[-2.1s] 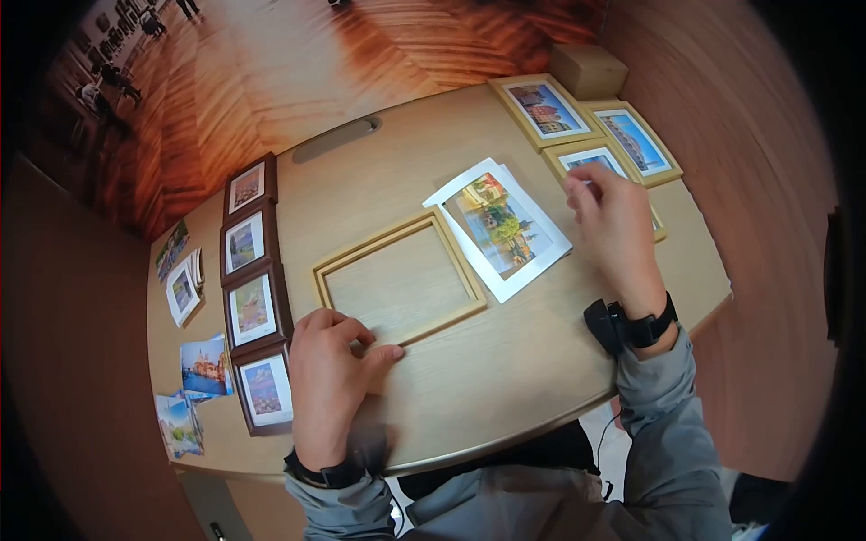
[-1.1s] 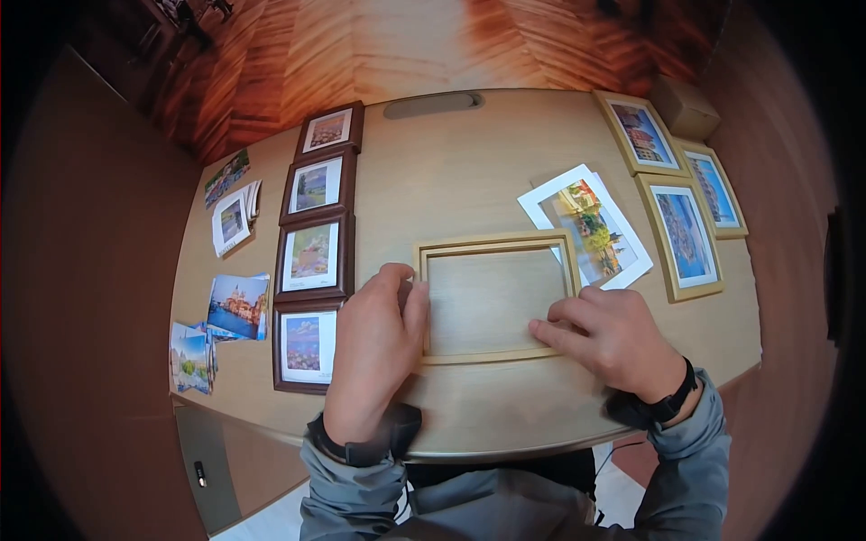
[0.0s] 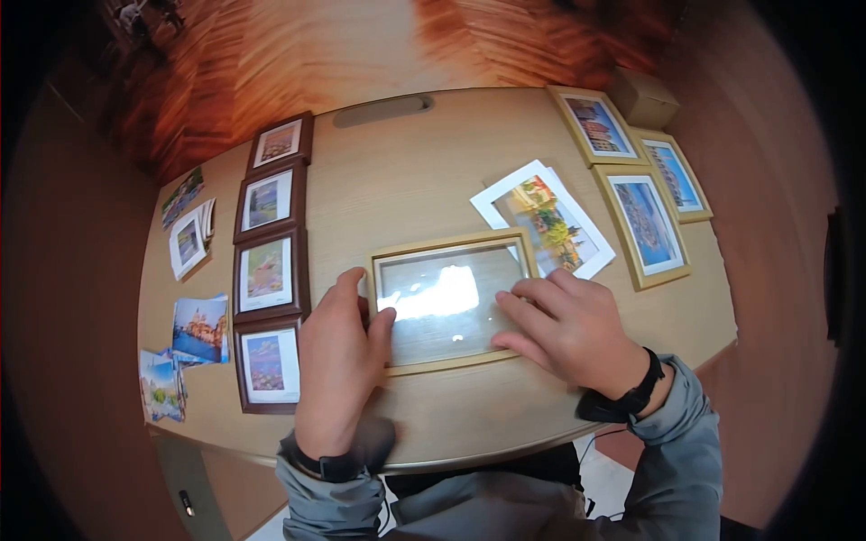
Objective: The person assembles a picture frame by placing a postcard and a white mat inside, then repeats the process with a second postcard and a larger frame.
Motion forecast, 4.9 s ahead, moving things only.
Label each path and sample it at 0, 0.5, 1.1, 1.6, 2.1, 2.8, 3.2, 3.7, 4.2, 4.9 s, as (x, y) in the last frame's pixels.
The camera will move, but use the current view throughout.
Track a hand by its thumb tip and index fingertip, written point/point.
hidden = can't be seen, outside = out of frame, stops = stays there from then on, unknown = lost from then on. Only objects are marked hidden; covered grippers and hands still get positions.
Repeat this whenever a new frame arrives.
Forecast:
white mat border: (541, 222) (541, 232) (566, 214) (551, 195) (450, 311) (446, 312) (451, 317) stops
left hand: (385, 314)/(360, 274) (372, 338)/(356, 276) (367, 339)/(348, 277) (379, 327)/(353, 276) (335, 287)/(340, 285) (388, 322)/(354, 292) (384, 335)/(347, 291) (381, 338)/(350, 315) (349, 407)/(297, 360) (192, 396)/(163, 388)
right hand: (503, 346)/(512, 306) (571, 262)/(598, 224) (612, 211)/(616, 210) (615, 219)/(605, 206) (523, 341)/(498, 332) (509, 352)/(500, 316) (543, 274)/(549, 241) (553, 269)/(570, 204) (562, 261)/(580, 207) (557, 271)/(583, 218)

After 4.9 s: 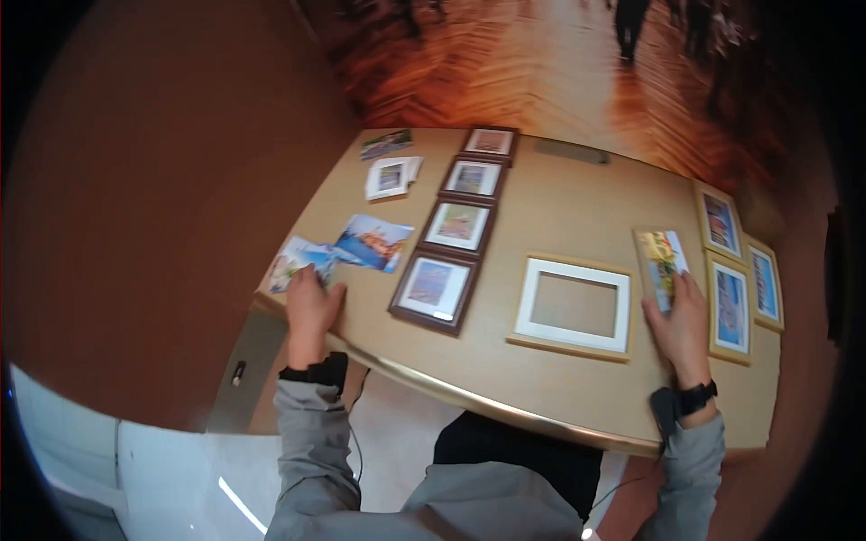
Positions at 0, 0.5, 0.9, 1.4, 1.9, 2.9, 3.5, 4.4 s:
postcard of castle, trees and blue sky: (300, 264) (302, 262) (307, 260) (406, 243) (586, 286) (575, 294) (579, 299) (580, 306)
left hand: (340, 286)/(315, 269) (325, 283)/(303, 275) (320, 282)/(310, 282) (346, 268)/(354, 260) (544, 285)/(544, 281) (527, 308)/(536, 283) (525, 317)/(540, 293) (532, 315)/(545, 276)
right hand: (651, 303)/(678, 274) (655, 302)/(674, 279) (653, 303)/(675, 278) (664, 283)/(674, 265) (631, 297)/(628, 306) (625, 303)/(623, 312) (630, 308)/(635, 304) (631, 318)/(632, 293)

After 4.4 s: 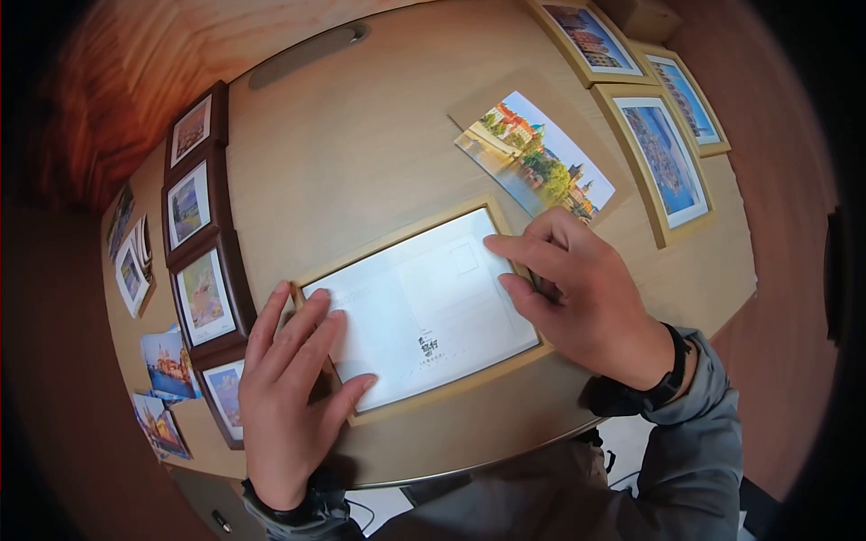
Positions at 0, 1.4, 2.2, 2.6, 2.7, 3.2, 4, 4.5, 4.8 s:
left hand: (359, 378)/(333, 322) (368, 388)/(337, 324) (368, 386)/(339, 323) (367, 384)/(339, 324) (354, 373)/(331, 321) (313, 358)/(320, 330) (314, 363)/(325, 335) (305, 360)/(303, 337) (284, 371)/(278, 350)
right hand: (520, 288)/(501, 250) (515, 285)/(499, 248) (515, 283)/(498, 246) (514, 283)/(497, 247) (514, 282)/(496, 246) (514, 281)/(495, 245) (515, 287)/(499, 247) (559, 233)/(584, 160) (563, 234)/(574, 196)

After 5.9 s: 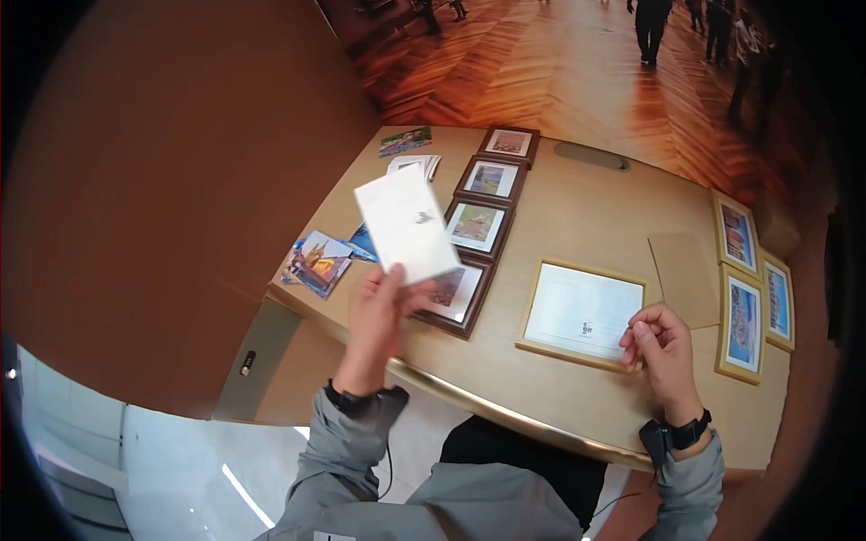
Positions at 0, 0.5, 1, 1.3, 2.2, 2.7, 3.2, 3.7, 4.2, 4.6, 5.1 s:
postcard of red roofs and yellow-green trees: (407, 226) (374, 231) (381, 227) (388, 229) (399, 230) stops
brown backing board with stand: (685, 280) (685, 280) (685, 280) (685, 280) (694, 265) (675, 264) (623, 275) (586, 329) (594, 298) (605, 300) (589, 312)
left hand: (408, 270)/(417, 262) (349, 251)/(351, 242) (349, 207)/(358, 206) (362, 200)/(374, 196) (535, 222)/(546, 215) (571, 254)/(574, 230) (592, 311)/(602, 287) (568, 261)/(576, 256) (532, 229)/(534, 219) (520, 239)/(527, 223) (526, 254)/(537, 239)
right hand: (635, 324)/(631, 326) (629, 322)/(627, 331) (632, 320)/(631, 328) (638, 317)/(637, 323) (689, 287)/(698, 290) (731, 281)/(713, 280) (672, 292)/(659, 292) (671, 293)/(657, 306) (660, 304)/(655, 320) (661, 299)/(656, 318) (642, 307)/(641, 328)

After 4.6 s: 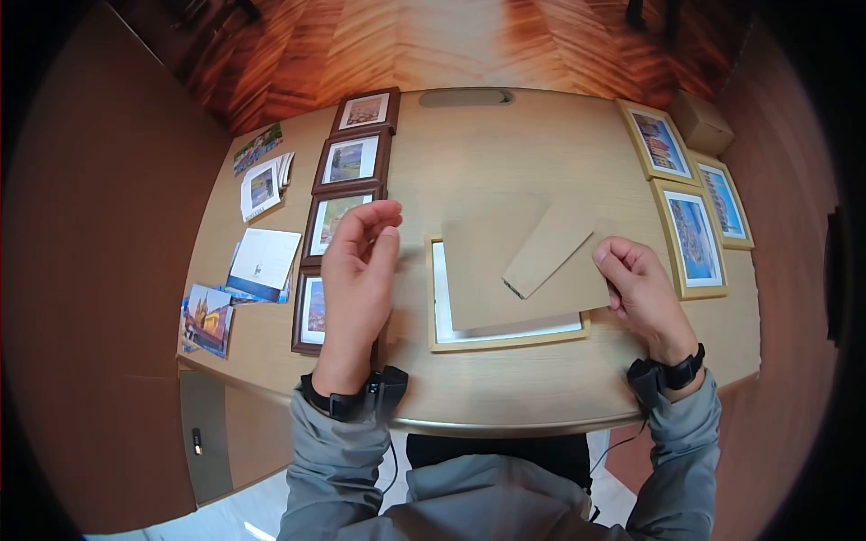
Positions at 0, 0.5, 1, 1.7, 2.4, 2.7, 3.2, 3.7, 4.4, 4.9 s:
light wooden picture frame: (507, 295) (507, 295) (507, 295) (507, 295) (507, 295) (507, 295) (508, 289) (519, 279) (514, 265) (514, 253)
postcard of castle, trees and blue sky: (507, 331) hidden hidden hidden hidden hidden hidden hidden hidden (524, 254)
brown backing board with stand: (525, 264) (508, 282) (509, 282) (510, 285) (517, 283) (516, 282) (515, 285) (534, 279) (533, 251) hidden
left hand: (392, 230)/(395, 207) (407, 245)/(416, 221) (408, 245)/(418, 224) (418, 248)/(426, 234) (442, 269)/(440, 247) (467, 301)/(458, 275) (461, 355)/(465, 272) (462, 340)/(466, 266) (446, 302)/(459, 260) (448, 239)/(460, 236)
right hand: (596, 245)/(596, 270) (574, 261)/(580, 286) (576, 267)/(583, 290) (573, 276)/(582, 296) (573, 279)/(587, 292) (574, 278)/(573, 281) (574, 279)/(572, 280) (606, 341)/(589, 286) (599, 276)/(594, 250) (598, 217)/(587, 227)

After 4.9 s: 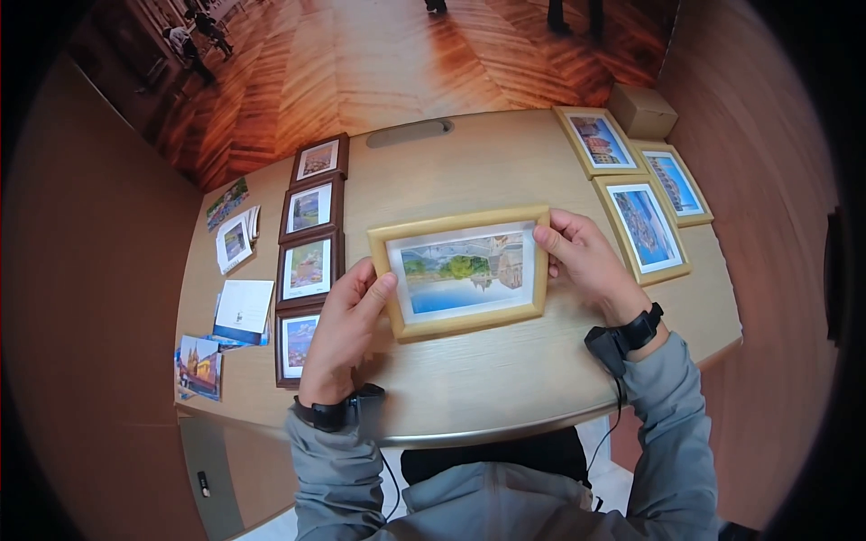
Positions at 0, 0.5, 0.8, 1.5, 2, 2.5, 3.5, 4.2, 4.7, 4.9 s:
light wooden picture frame: (463, 273) (465, 209) (473, 191) (475, 195) (463, 239) (483, 280) (466, 282) (467, 271) (472, 263) (470, 207)
white mat border: (463, 273) (464, 208) (471, 191) (472, 194) (463, 239) (484, 280) (463, 283) (462, 273) (463, 265) (459, 208)
postcard of castle, trees and blue sky: (463, 273) (464, 208) (471, 191) (472, 194) (463, 239) (484, 280) (463, 283) (462, 273) (463, 265) (459, 208)
left hand: (392, 271)/(405, 267) (354, 245)/(411, 248) (401, 257)/(431, 250) (408, 259)/(423, 244) (377, 251)/(400, 239) (398, 259)/(416, 256) (377, 249)/(403, 247) (375, 249)/(402, 247) (369, 254)/(393, 249) (364, 257)/(376, 247)
right hand: (529, 227)/(522, 238) (545, 207)/(529, 224) (534, 221)/(519, 229) (480, 282)/(464, 262) (553, 206)/(510, 230) (548, 230)/(524, 236) (539, 238)/(517, 247) (538, 235)/(517, 239) (532, 222)/(515, 231) (515, 171)/(501, 183)

